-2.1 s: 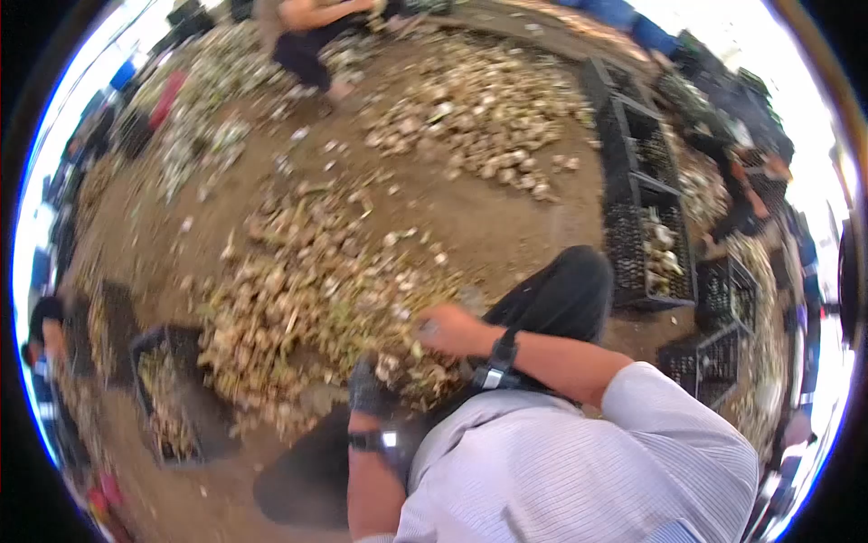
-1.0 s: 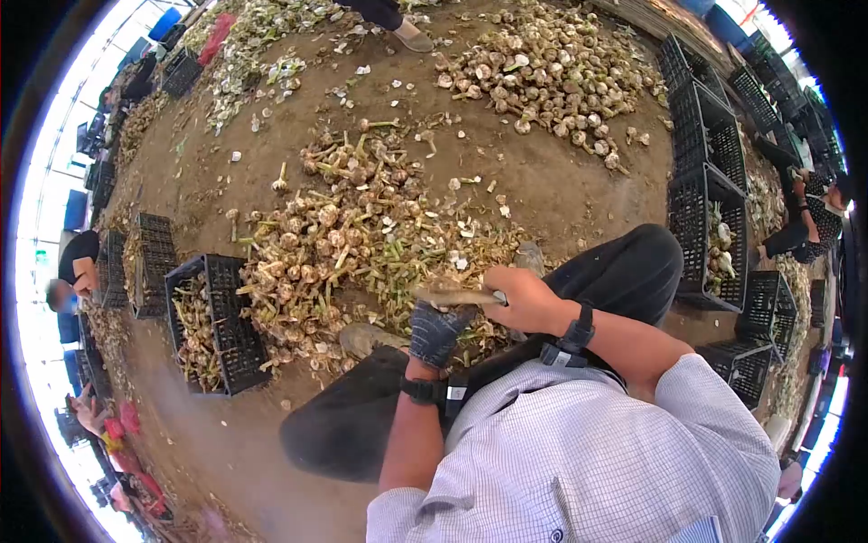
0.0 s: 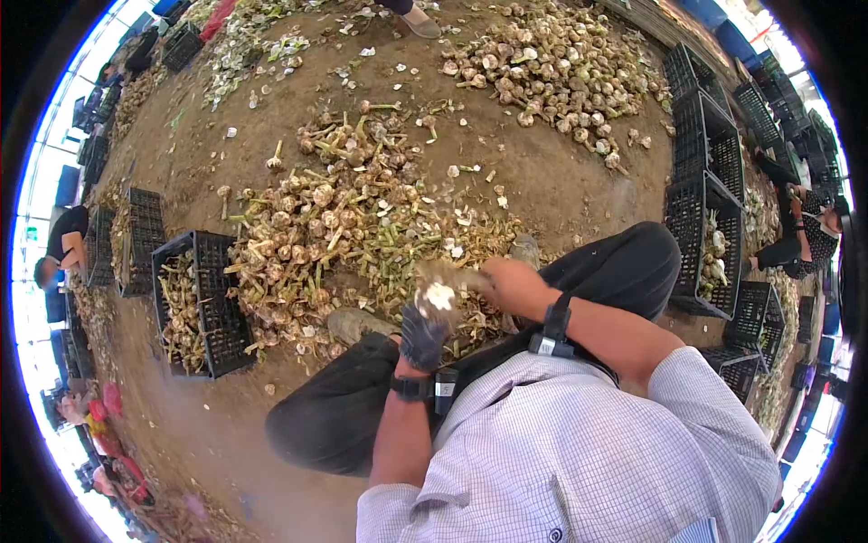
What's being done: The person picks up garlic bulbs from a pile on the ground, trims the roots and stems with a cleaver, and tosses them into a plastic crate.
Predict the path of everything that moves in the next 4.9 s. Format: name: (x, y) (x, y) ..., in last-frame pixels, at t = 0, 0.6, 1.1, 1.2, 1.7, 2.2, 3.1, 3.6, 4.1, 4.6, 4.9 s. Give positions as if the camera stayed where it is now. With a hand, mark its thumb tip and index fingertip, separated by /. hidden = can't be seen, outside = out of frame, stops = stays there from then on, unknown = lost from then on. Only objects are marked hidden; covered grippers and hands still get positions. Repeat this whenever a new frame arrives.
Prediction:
steel cleaver: (454, 276) (460, 251) (587, 114) (549, 150) (510, 206) (480, 236) (411, 263) (403, 305) (430, 273) (460, 276) (411, 301)
garlic bulb: (437, 299) (460, 289) (563, 82) (543, 58) hidden hidden hidden hidden hidden hidden hidden
garlic bulb: hidden hidden hidden hidden hidden (328, 344) (269, 358) (403, 334) (390, 300) (385, 295) (416, 319)
left hand: (461, 318)/(453, 299) (472, 314)/(458, 296) (250, 385)/(240, 369) (225, 396)/(211, 382) (334, 397)/(325, 394) (345, 343)/(325, 353) (253, 354)/(255, 333) (396, 325)/(406, 311) (403, 306)/(405, 303) (397, 306)/(378, 293) (418, 312)/(422, 297)
right hand: (491, 293)/(500, 282) (459, 291)/(469, 284) (560, 137)/(557, 156) (530, 175)/(532, 190) (511, 235)/(519, 232) (493, 262)/(505, 258) (422, 292)/(426, 285) (436, 312)/(440, 299) (453, 291)/(464, 284) (479, 294)/(491, 287) (422, 329)/(433, 303)

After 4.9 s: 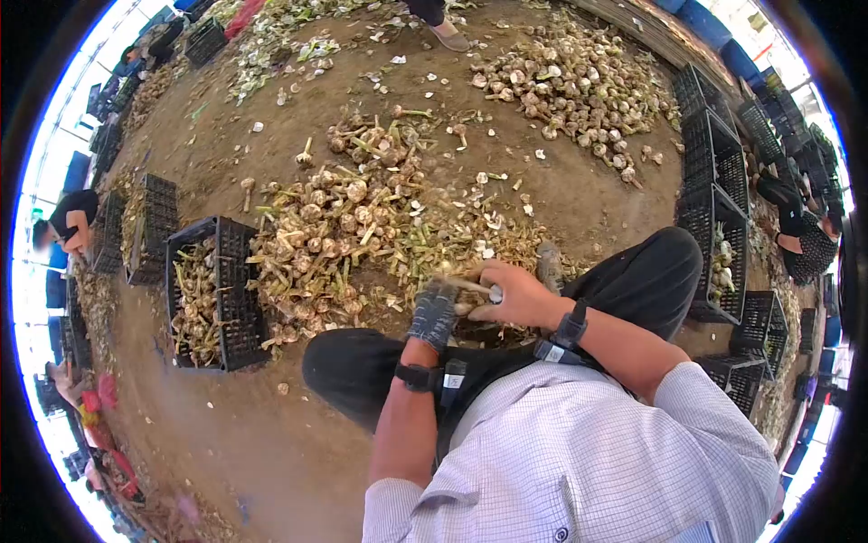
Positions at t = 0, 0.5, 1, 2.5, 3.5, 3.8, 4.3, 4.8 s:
steel cleaver: (464, 285) (472, 224) (466, 298) (635, 92) (481, 211) (491, 195) (480, 278) (481, 288)
garlic bulb: (461, 308) (463, 281) (460, 277) hidden hidden hidden hidden hidden
garlic bulb: hidden hidden hidden (244, 365) (252, 299) (467, 263) (469, 265) (472, 269)
left hand: (464, 301)/(467, 286) (483, 296)/(463, 261) (480, 308)/(461, 274) (257, 356)/(246, 347) (277, 286)/(267, 284) (485, 274)/(456, 239) (496, 290)/(487, 268) (494, 302)/(484, 280)
right hand: (475, 312)/(485, 288) (474, 265)/(474, 266) (501, 303)/(506, 287) (607, 115)/(604, 129) (479, 257)/(479, 250) (479, 256)/(480, 243) (516, 295)/(521, 278) (516, 300)/(521, 282)

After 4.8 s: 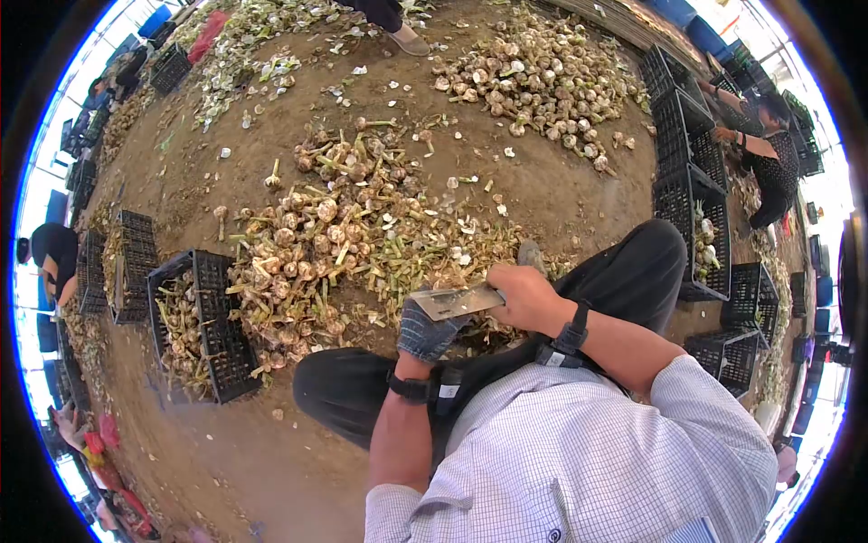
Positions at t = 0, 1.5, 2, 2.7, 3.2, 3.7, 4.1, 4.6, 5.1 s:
steel cleaver: (457, 301) (455, 282) (454, 243) (549, 161) (497, 229) (417, 208) (452, 203) (434, 300) (437, 306)
garlic bulb: (446, 282) (447, 322) (464, 295) hidden hidden hidden hidden hidden hidden
garlic bulb: hidden hidden hidden hidden hidden (264, 285) (433, 274) (430, 285) (431, 291)
left hand: (471, 314)/(459, 292) (447, 317)/(452, 297) (473, 305)/(454, 287) (234, 322)/(226, 316) (284, 316)/(297, 314) (280, 360)/(281, 347) (438, 317)/(414, 285) (457, 314)/(446, 288) (461, 313)/(450, 291)
right hand: (494, 310)/(497, 291) (485, 295)/(492, 284) (464, 282)/(470, 279) (535, 193)/(541, 207) (504, 259)/(515, 253) (422, 255)/(423, 258) (442, 254)/(437, 253) (473, 306)/(475, 288) (474, 313)/(479, 296)

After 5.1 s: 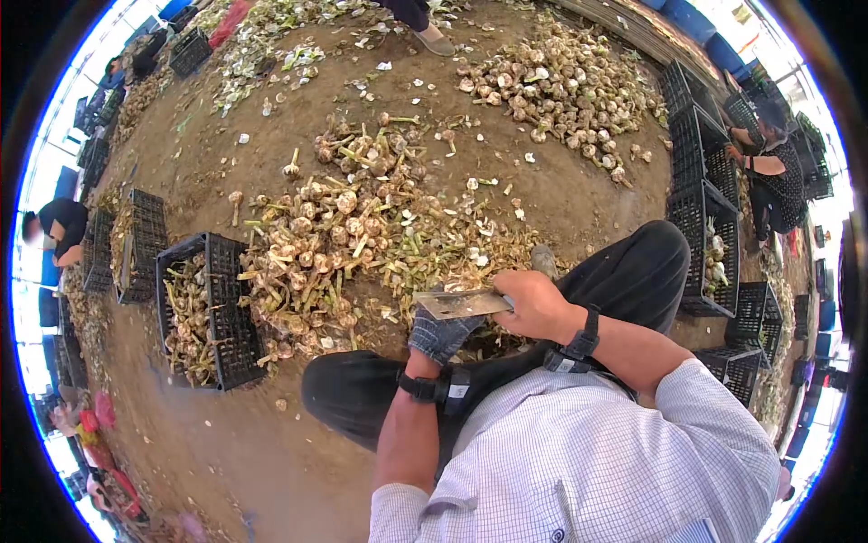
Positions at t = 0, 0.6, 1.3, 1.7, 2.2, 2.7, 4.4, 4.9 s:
steel cleaver: (461, 303) (459, 297) (483, 268) (471, 276) (483, 252) (640, 105) (455, 244) (460, 295)
garlic bulb: (454, 288) (444, 312) (474, 281) (459, 319) (459, 294) (574, 78) hidden hidden
garlic bulb: hidden hidden hidden hidden hidden hidden (312, 316) (450, 346)
left hand: (482, 312)/(472, 290) (466, 319)/(453, 299) (465, 310)/(454, 282) (465, 322)/(462, 299) (471, 312)/(458, 296) (443, 294)/(425, 274) (299, 317)/(298, 300) (455, 339)/(462, 315)
right hand: (498, 312)/(504, 295) (486, 310)/(484, 296) (480, 288)/(490, 270) (492, 294)/(499, 282) (488, 280)/(497, 284) (597, 127)/(597, 136) (476, 278)/(486, 274) (493, 305)/(493, 290)

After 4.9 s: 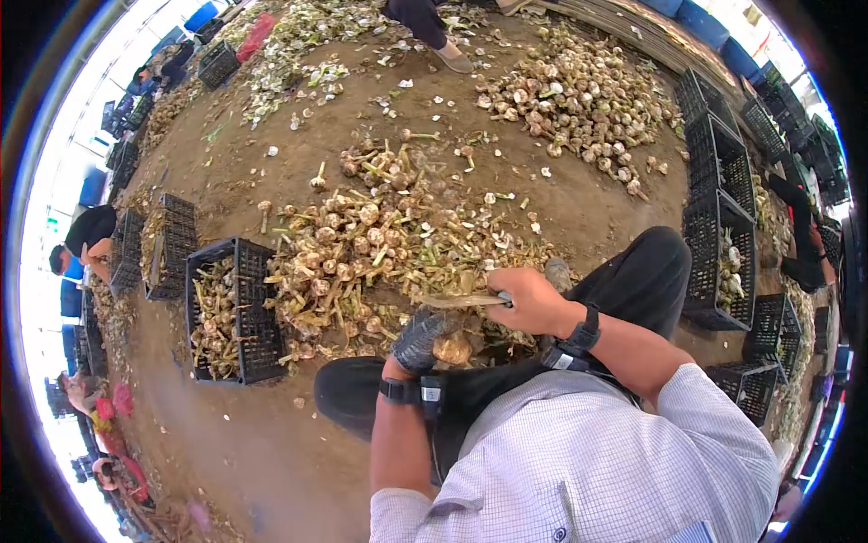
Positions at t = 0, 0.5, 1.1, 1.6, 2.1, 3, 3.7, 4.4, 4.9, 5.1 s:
steel cleaver: (461, 300) (473, 278) (504, 236) (470, 314) (470, 316) (468, 316) (497, 288) (599, 147) (507, 271) (508, 275)
garlic bulb: (453, 348) (453, 334) (470, 291) (460, 299) (461, 300) (470, 300) (485, 299) hidden hidden hidden
left hand: (458, 342)/(465, 320) (443, 320)/(454, 306) (472, 322)/(461, 288) (486, 324)/(478, 297) (481, 329)/(476, 309) (487, 331)/(479, 307) (500, 331)/(482, 311) (421, 296)/(420, 283) (324, 369)/(321, 366) (360, 373)/(351, 384)
right hand: (491, 310)/(492, 296) (491, 299)/(499, 294) (491, 286)/(494, 278) (501, 321)/(506, 306) (503, 321)/(508, 305) (500, 327)/(506, 310) (484, 310)/(497, 298) (581, 179)/(585, 190) (519, 307)/(526, 304) (520, 306)/(525, 301)

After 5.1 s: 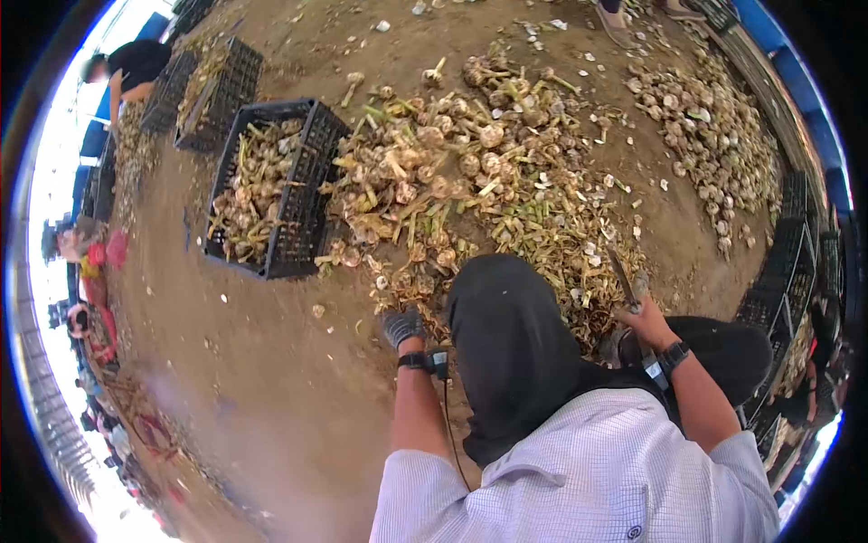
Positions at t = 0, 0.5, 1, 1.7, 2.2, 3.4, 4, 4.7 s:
steel cleaver: (621, 277) (609, 292) (618, 290) (658, 244) (637, 319) (672, 260) (642, 295) (642, 268)
garlic bulb: hidden (400, 281) (408, 274) (501, 172) (625, 284) (631, 312) (600, 317) (618, 313)
left hand: (411, 306)/(393, 314) (413, 286)/(396, 288) (426, 297)/(418, 286) (507, 204)/(501, 165) (620, 321)/(625, 295) (630, 334)/(634, 294) (598, 329)/(610, 302) (619, 331)/(611, 313)
right hand: (621, 314)/(623, 310) (613, 325)/(622, 320) (620, 325)/(630, 324) (652, 285)/(642, 288) (658, 343)/(672, 335) (650, 309)/(641, 301) (650, 324)/(656, 313) (633, 320)/(632, 310)

